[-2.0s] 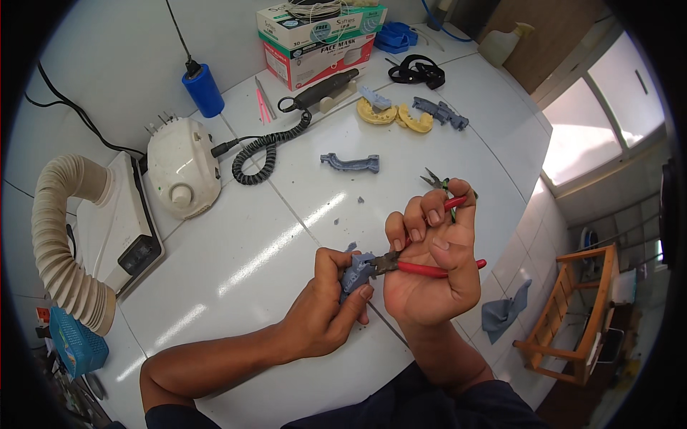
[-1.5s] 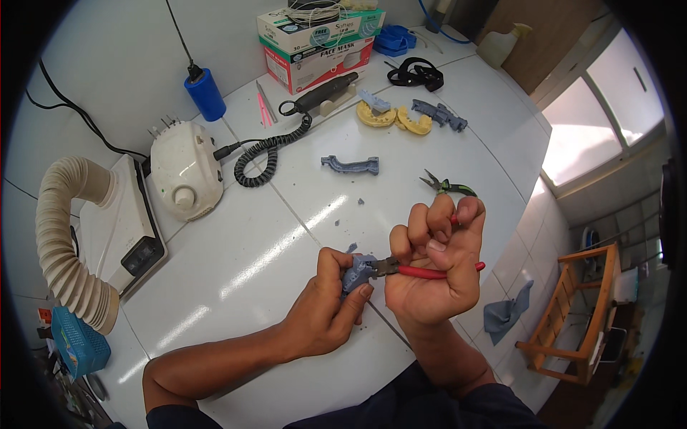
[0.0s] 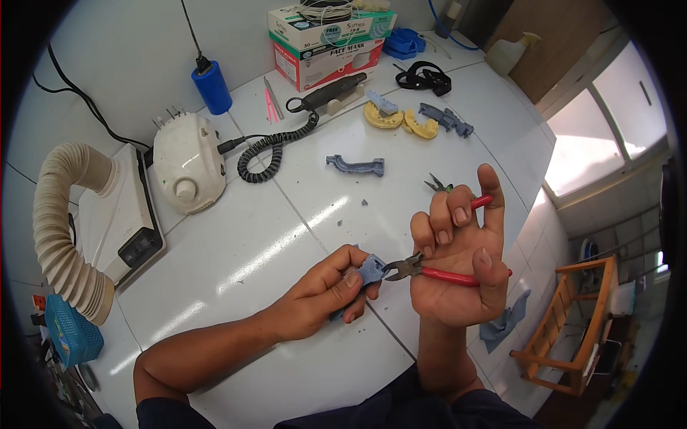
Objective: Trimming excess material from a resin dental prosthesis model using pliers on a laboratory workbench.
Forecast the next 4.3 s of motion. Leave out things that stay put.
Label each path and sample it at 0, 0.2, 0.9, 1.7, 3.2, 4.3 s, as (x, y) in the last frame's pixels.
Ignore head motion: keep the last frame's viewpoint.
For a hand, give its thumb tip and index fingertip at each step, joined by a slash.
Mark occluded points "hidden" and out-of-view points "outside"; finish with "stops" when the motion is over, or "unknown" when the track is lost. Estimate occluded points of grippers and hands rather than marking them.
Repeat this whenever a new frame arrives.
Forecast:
left hand: (357, 269)/(376, 275) (363, 274)/(377, 282) (365, 277)/(379, 286) (357, 266)/(371, 279) (360, 276)/(368, 282) (362, 280)/(365, 285)
right hand: (483, 269)/(483, 166) (486, 256)/(473, 160) (477, 238)/(445, 161) (494, 246)/(483, 171) (481, 267)/(481, 171) (457, 253)/(479, 225)

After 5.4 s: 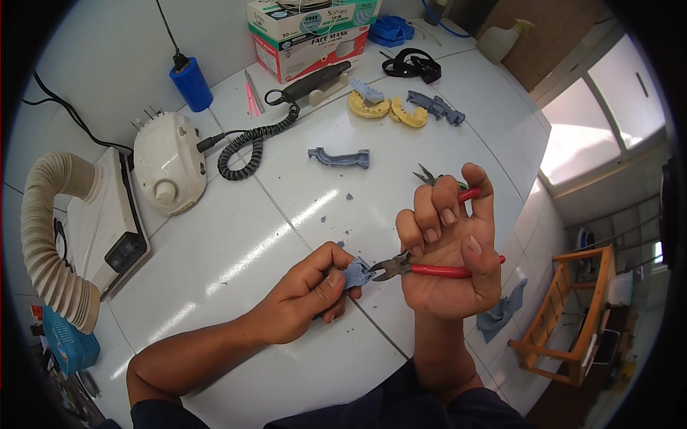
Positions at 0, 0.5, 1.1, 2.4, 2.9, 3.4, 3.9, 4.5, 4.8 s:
blue-gray resin dental model: (353, 276) (355, 277) (353, 280) (356, 277) (350, 274) (352, 274) (346, 273) (317, 227) (314, 228)
red-handled cutting pliers: (407, 265) (399, 266) (396, 265) (398, 261) (398, 256) (400, 259) (392, 253) (364, 212) (362, 216)
left hand: (342, 269)/(356, 280) (345, 268)/(358, 282) (343, 268)/(355, 286) (348, 269)/(357, 286) (352, 278)/(355, 282) (357, 283)/(357, 280) (356, 283)/(348, 272) (329, 235)/(317, 227) (329, 239)/(319, 220)
right hand: (480, 249)/(467, 161) (464, 249)/(445, 158) (454, 243)/(436, 164) (440, 222)/(450, 198) (438, 213)/(443, 196) (441, 214)/(442, 189) (427, 206)/(428, 195) (402, 165)/(401, 157) (414, 180)/(420, 153)

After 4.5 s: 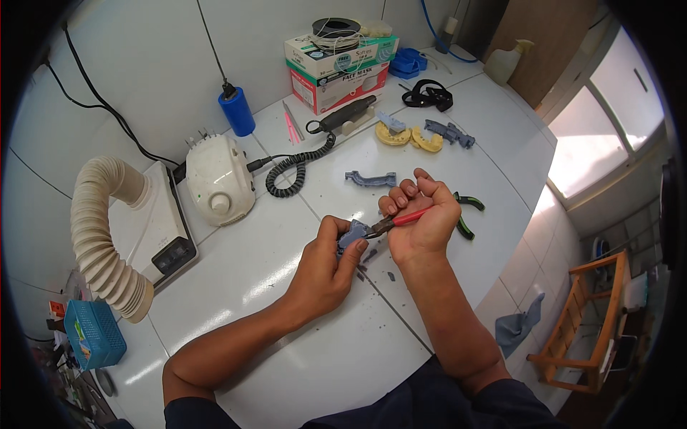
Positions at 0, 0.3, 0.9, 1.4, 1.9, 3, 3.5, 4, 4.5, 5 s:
blue-gray resin dental model: (351, 236) (349, 236) (338, 231) (345, 231) (340, 219) (327, 219) (342, 228) (363, 242) stops
red-handled cutting pliers: (391, 223) (390, 225) (403, 237) (423, 213) (437, 190) (414, 197) (429, 198) (402, 219) (396, 224) (407, 217)
left hand: (362, 242)/(351, 237) (362, 245)/(352, 230) (356, 236)/(358, 228) (347, 226)/(361, 246) (352, 227)/(342, 221) (329, 229)/(327, 213) (330, 222)/(354, 225) (354, 237)/(367, 250) (360, 241)/(368, 251) (353, 235)/(366, 250)
right hand: (421, 182)/(420, 176) (431, 193)/(435, 172) (444, 249)/(472, 182) (450, 202)/(462, 140) (412, 172)/(423, 136) (399, 182)/(403, 147) (453, 167)/(439, 119) (457, 169)/(425, 125) (433, 170)/(411, 133) (467, 169)/(448, 135)

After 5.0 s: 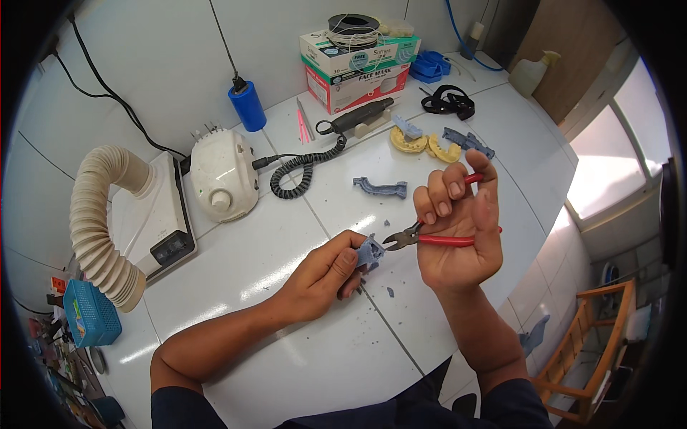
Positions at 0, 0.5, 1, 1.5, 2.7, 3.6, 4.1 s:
red-handled cutting pliers: (413, 236) (401, 236) (394, 241) (390, 239) (383, 244) (401, 238) (408, 239)
left hand: (356, 247)/(369, 262) (350, 236)/(366, 256) (352, 239)/(367, 257) (359, 246)/(369, 266) (359, 250)/(371, 268) (361, 247)/(382, 267) (359, 249)/(385, 261)
right hand: (484, 191)/(466, 151) (471, 199)/(461, 150) (453, 219)/(453, 154) (447, 204)/(447, 154) (424, 197)/(436, 190) (443, 189)/(451, 175) (459, 202)/(452, 160)

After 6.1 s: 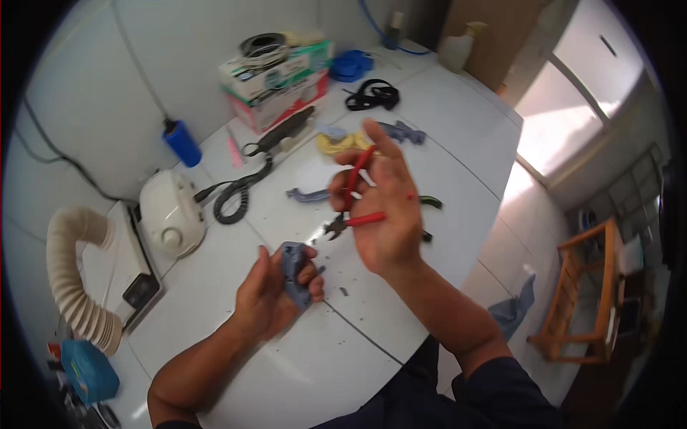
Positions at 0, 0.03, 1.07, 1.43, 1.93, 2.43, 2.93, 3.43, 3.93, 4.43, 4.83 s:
blue-gray resin dental model: (294, 272) (292, 273) (298, 263) (298, 261) (299, 266) (319, 300) (375, 305) (359, 274) (361, 278) (361, 280) (367, 291)
red-handled cutting pliers: (345, 222) (341, 221) (313, 242) (311, 245) (308, 246) (407, 285) (442, 304) (406, 265) (399, 264) (402, 267) (394, 272)
left hand: (260, 241)/(312, 256) (263, 243)/(312, 255) (292, 263)/(315, 267) (289, 261)/(316, 269) (287, 260)/(320, 262) (309, 282)/(341, 283) (382, 298)/(390, 295) (356, 272)/(368, 271) (359, 277)/(368, 282) (358, 278)/(370, 280) (364, 280)/(381, 286)
right hand: (387, 161)/(367, 124) (387, 161)/(367, 122) (359, 198)/(335, 130) (351, 200)/(330, 133) (353, 207)/(331, 134) (471, 264)/(462, 196) (496, 326)/(513, 240) (473, 284)/(489, 189) (468, 276)/(478, 187) (470, 284)/(488, 198) (455, 303)/(487, 213)

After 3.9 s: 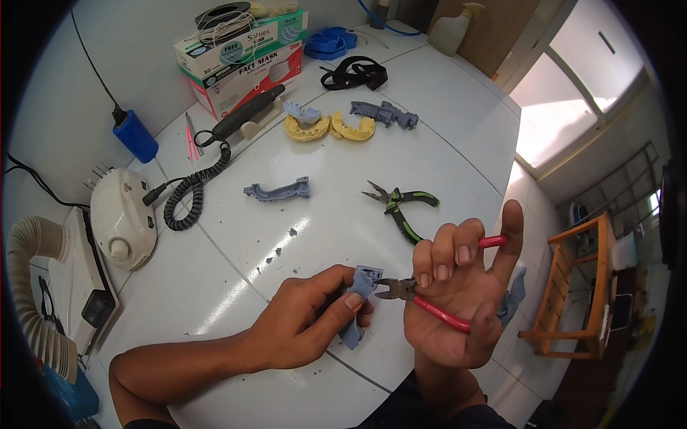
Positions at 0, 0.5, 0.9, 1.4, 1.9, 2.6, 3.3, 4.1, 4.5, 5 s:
blue-gray resin dental model: (359, 296) (359, 298) (365, 312) (367, 312) (369, 313) (366, 311) (366, 307) (372, 305) (367, 299) (367, 301)
red-handled cutting pliers: (411, 290) (414, 293) (406, 302) (404, 308) (404, 308) (391, 309) (424, 299) (426, 298) (414, 309) (417, 315)
left hand: (357, 297)/(367, 299) (355, 296)/(369, 295) (363, 300)/(382, 304) (363, 303)/(382, 286) (365, 305)/(381, 281) (365, 314)/(370, 294) (366, 313)/(374, 283) (363, 321)/(381, 278) (356, 315)/(378, 288) (354, 318)/(372, 294)
right hand: (504, 316)/(509, 194) (505, 326)/(521, 209) (486, 354)/(522, 228) (485, 368)/(523, 235) (482, 365)/(524, 235) (432, 325)/(489, 294) (479, 322)/(523, 258) (485, 336)/(535, 237) (482, 327)/(508, 214) (477, 337)/(515, 220)

